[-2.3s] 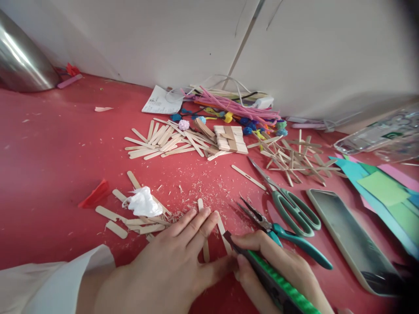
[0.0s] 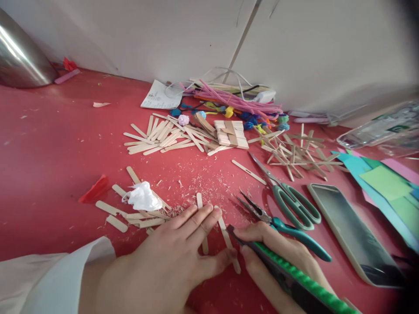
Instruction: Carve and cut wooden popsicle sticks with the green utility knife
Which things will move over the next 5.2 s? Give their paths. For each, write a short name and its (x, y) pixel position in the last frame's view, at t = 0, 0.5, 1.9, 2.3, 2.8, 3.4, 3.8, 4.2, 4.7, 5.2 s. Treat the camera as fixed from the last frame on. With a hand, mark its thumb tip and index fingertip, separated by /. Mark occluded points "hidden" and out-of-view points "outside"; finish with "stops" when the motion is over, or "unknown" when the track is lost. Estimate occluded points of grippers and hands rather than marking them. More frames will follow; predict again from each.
green utility knife: (293, 277) (287, 282) (323, 286) (330, 291) (315, 293) (298, 290) (290, 291) (284, 289) (288, 290) (283, 295)
wooden popsicle stick: (228, 241) (228, 242) (232, 230) stops
wooden popsicle stick: (202, 224) (202, 224) (214, 242) (226, 254) (228, 249) stops
left hand: outside/(232, 252) outside/(228, 251) (210, 252)/(212, 219) (214, 304)/(228, 261) outside/(242, 262) outside/(239, 264) outside/(240, 267) outside/(244, 262) outside/(244, 262) outside/(240, 261)
right hand: (245, 245)/(240, 248) (250, 251)/(242, 259) (260, 245)/(252, 240) (263, 249)/(252, 242) (258, 253)/(250, 251) (248, 254)/(240, 254) (244, 254)/(237, 255) (243, 254)/(237, 256) (246, 252)/(240, 253) (245, 254)/(237, 260)

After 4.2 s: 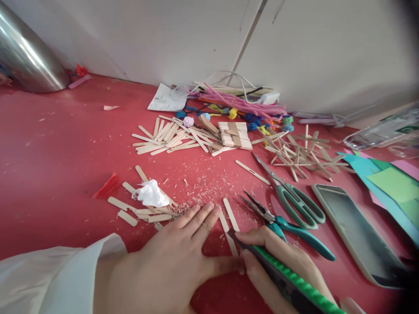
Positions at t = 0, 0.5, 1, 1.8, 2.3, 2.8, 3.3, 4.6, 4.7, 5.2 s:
green utility knife: (285, 280) (289, 280) (285, 285) (297, 282) (295, 283) (290, 289) (308, 278) (326, 284) (318, 284) (316, 285)
wooden popsicle stick: (234, 224) (234, 224) (234, 224) (234, 224) (234, 224) (234, 224) (234, 224) (234, 224) (247, 231) (252, 236)
left hand: outside/(247, 256) outside/(248, 256) outside/(244, 255) outside/(245, 254) outside/(241, 251) outside/(243, 257) outside/(245, 260) (215, 254)/(222, 250) (217, 258)/(225, 254) (217, 257)/(227, 253)
right hand: (246, 248)/(241, 249) (250, 246)/(243, 246) (248, 248)/(241, 253) (255, 250)/(245, 247) (250, 251)/(244, 251) (253, 261)/(243, 262) (264, 248)/(254, 242) (259, 245)/(251, 245) (258, 246)/(248, 245) (257, 246)/(247, 244)

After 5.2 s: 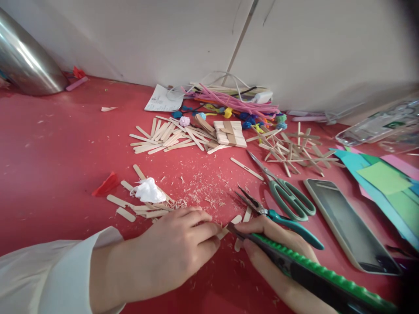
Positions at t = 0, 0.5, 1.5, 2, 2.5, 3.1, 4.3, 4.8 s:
green utility knife: (301, 269) (318, 272) (309, 269) (310, 270) (305, 278) (323, 284) (321, 270) (313, 283)
wooden popsicle stick: (244, 228) (249, 237) (249, 237) (249, 237) (249, 237) (255, 239) (231, 236) (231, 236)
wooden popsicle stick: (223, 233) (222, 237) (227, 233) (229, 251) (228, 251) (215, 226) (212, 229) (212, 229)
left hand: (211, 248)/(221, 245) (213, 249)/(222, 242) (204, 240)/(215, 226) (216, 276)/(231, 253) (217, 288)/(234, 265) (220, 265)/(218, 233) outside/(242, 250) outside/(242, 252)
right hand: (249, 237)/(240, 236) (260, 237)/(250, 235) (253, 237)/(245, 236) (253, 239)/(245, 237) (248, 248)/(239, 251) (263, 227)/(259, 220) (246, 232)/(240, 230) (244, 232)/(237, 234)

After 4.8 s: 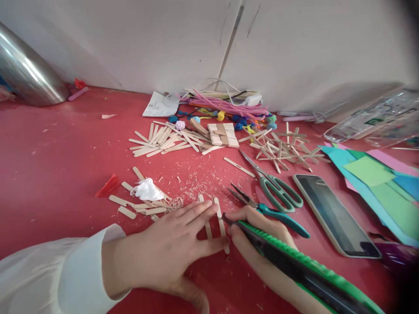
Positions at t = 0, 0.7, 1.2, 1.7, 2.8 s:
green utility knife: (292, 263) (301, 246) (308, 238) (295, 215) (273, 248)
right hand: (235, 223)/(229, 225) (234, 226)/(228, 210) (257, 241)/(247, 199) (315, 213)/(303, 204) (280, 255)/(245, 221)

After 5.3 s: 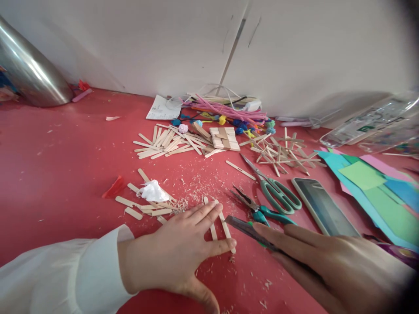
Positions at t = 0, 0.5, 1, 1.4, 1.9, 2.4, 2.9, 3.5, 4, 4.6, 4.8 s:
green utility knife: (275, 246) (281, 240) (289, 247) (275, 172) (265, 190) (265, 192) (257, 197) (265, 195) (262, 197) (279, 193) (277, 193)
wooden popsicle stick: (225, 227) (225, 229) (226, 232) (220, 223) (233, 206) (242, 214) (237, 219) (244, 220) (240, 220) (250, 217) (249, 216)
left hand: outside/(237, 243) outside/(237, 245) outside/(234, 241) (214, 211)/(212, 212) (238, 206)/(229, 215) (240, 205)/(230, 221) (232, 218)/(230, 231) (242, 213)/(235, 223) (239, 220)/(237, 225) (242, 221)/(245, 225) (241, 221)/(244, 226)
right hand: (297, 257)/(254, 237) (268, 245)/(250, 230) (281, 243)/(263, 222) (275, 170)/(265, 165) (253, 190)/(252, 188) (254, 191)/(254, 188) (244, 201)/(249, 188) (251, 193)/(253, 191) (249, 200)/(252, 190) (260, 197)/(266, 188) (260, 197)/(266, 188)

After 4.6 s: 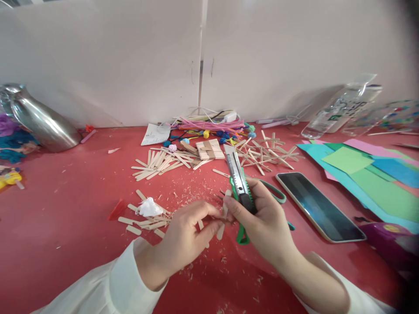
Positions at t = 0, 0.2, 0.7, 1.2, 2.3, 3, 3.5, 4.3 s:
green utility knife: (242, 191) (240, 191) (239, 193) (238, 194) (234, 194) (225, 211) (221, 215) (224, 221)
wooden popsicle stick: (224, 215) (223, 215) (222, 215) (221, 216) (221, 219) (184, 187) (186, 188) (190, 194)
left hand: (220, 221)/(222, 223) (220, 220)/(222, 225) (215, 217)/(220, 223) (217, 218)/(219, 224) (226, 227)/(227, 229) (188, 193)/(188, 181) (190, 194)/(191, 190) (194, 200)/(196, 196)
right hand: (227, 196)/(233, 189) (227, 197)/(234, 189) (225, 198)/(233, 192) (224, 199)/(231, 193) (222, 197)/(226, 192) (230, 220)/(213, 194) (232, 224)/(213, 194) (229, 228)/(209, 201)

